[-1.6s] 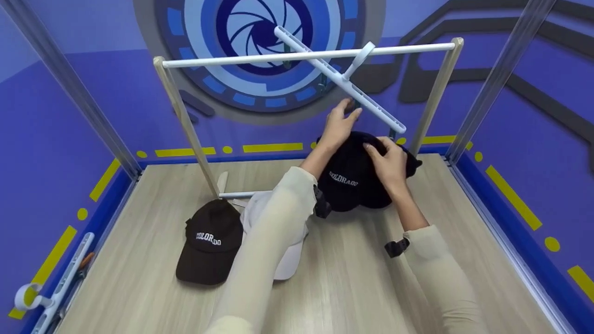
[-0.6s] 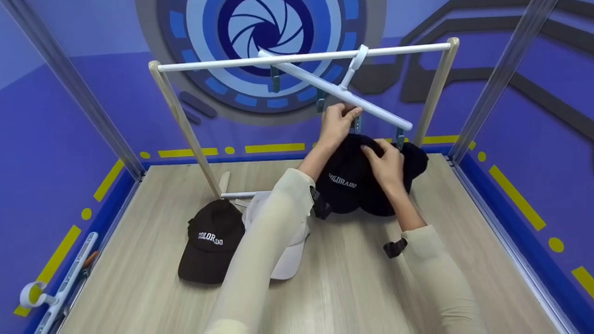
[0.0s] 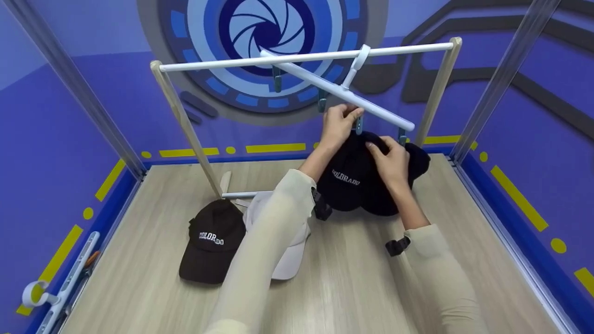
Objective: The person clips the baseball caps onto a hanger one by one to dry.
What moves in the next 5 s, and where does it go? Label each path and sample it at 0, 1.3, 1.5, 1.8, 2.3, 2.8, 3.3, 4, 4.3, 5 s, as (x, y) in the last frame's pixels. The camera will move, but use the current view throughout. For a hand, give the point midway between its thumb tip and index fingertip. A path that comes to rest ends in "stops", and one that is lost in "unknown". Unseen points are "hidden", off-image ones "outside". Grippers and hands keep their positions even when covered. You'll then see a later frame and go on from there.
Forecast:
black COLORADO baseball cap: (353, 172) (353, 168) (353, 167) (353, 165) (358, 159) (354, 150) stops
left hand: (365, 114) (369, 116) (367, 115) (365, 116) (357, 126) (343, 144) (318, 164) (288, 187) (281, 192) (274, 196)
right hand: (372, 145) (374, 140) (373, 139) (376, 141) (385, 145) (373, 153) (356, 165) (328, 181) (317, 189) (299, 204)

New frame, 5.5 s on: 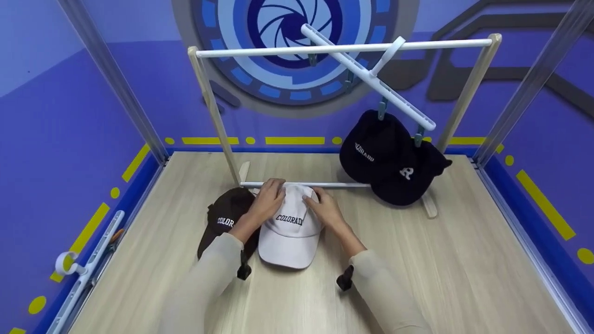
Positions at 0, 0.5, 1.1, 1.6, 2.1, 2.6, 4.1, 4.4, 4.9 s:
white COLORADO baseball cap: (290, 225) (289, 226) (282, 227) (279, 224) (282, 224) (287, 225) (306, 220) (312, 219) (313, 217)
left hand: (289, 188) (291, 191) (292, 194) (294, 195) (296, 194) (299, 191) (311, 182) (313, 179) (313, 175)
right hand: (310, 196) (309, 197) (309, 197) (310, 199) (310, 197) (313, 194) (322, 186) (323, 182) (325, 177)

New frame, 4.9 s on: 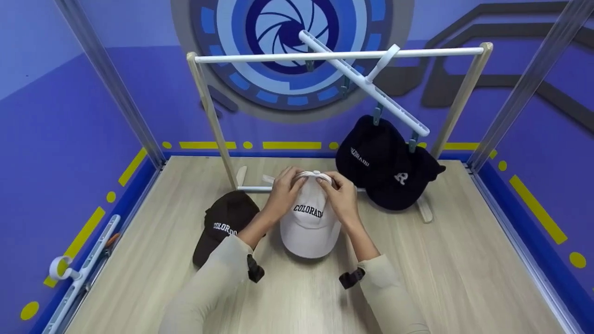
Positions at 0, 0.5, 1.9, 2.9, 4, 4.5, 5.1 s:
white COLORADO baseball cap: (309, 214) (313, 208) (323, 188) (328, 165) (336, 152) stops
left hand: (310, 179) (310, 174) (319, 151) (331, 124) (340, 110) (341, 109) (341, 90)
right hand: (322, 181) (326, 173) (343, 153) (351, 132) (358, 117) stops

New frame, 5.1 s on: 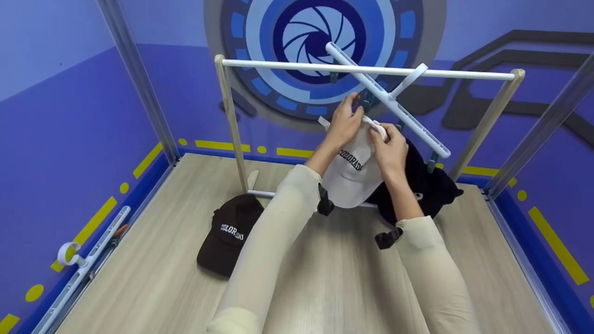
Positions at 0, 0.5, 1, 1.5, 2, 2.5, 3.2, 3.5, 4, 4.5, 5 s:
white COLORADO baseball cap: (354, 164) (354, 169) (351, 174) (357, 185) (358, 186) (361, 180) (361, 180) (359, 177) (357, 173) (356, 161) (354, 153)
light blue hanger with teal clips: (389, 100) (389, 100) (387, 105) (392, 113) (392, 113) (393, 114) (398, 114) (395, 113) (390, 107) stops
left hand: (362, 104) (369, 100) (372, 109) (372, 122) (373, 123) (374, 127) (376, 130) (375, 130) (366, 134) (357, 157) (338, 177)
right hand: (375, 131) (374, 137) (373, 143) (377, 154) (377, 155) (380, 147) (380, 147) (379, 149) (384, 153) (386, 159) (374, 177)

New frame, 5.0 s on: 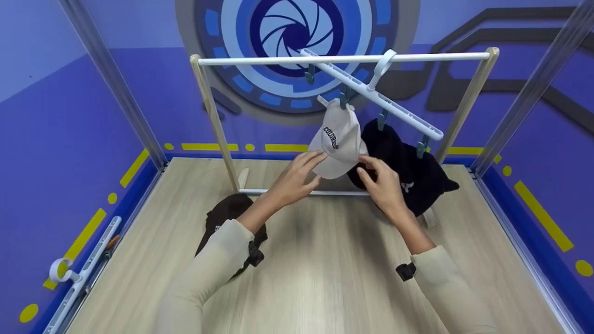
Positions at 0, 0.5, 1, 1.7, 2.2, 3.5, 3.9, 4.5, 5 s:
brown COLORADO baseball cap: (223, 218) (223, 218) (223, 218) (223, 218) (241, 231) (241, 232) (242, 232) (249, 234) (249, 236)
left hand: (327, 169) (299, 183) (272, 195) (248, 198) (240, 197) (239, 198) (240, 200) (246, 205) (248, 206)
right hand: (363, 166) (346, 184) (327, 197) (297, 208) (281, 212) (261, 216) stops

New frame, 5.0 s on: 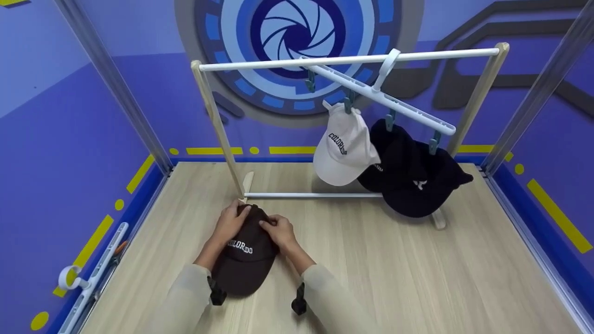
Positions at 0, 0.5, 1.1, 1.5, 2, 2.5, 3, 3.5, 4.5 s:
brown COLORADO baseball cap: (245, 250) (250, 248) (254, 246) (256, 242) (261, 240) (263, 237) (270, 234) (277, 231) (284, 226)
left hand: (252, 210) (257, 206) (262, 203) (264, 200) (267, 198) (268, 195) (273, 191) (278, 188) (285, 185)
right hand: (266, 222) (269, 218) (274, 215) (276, 211) (279, 208) (281, 205) (286, 201) (292, 197) (299, 192)

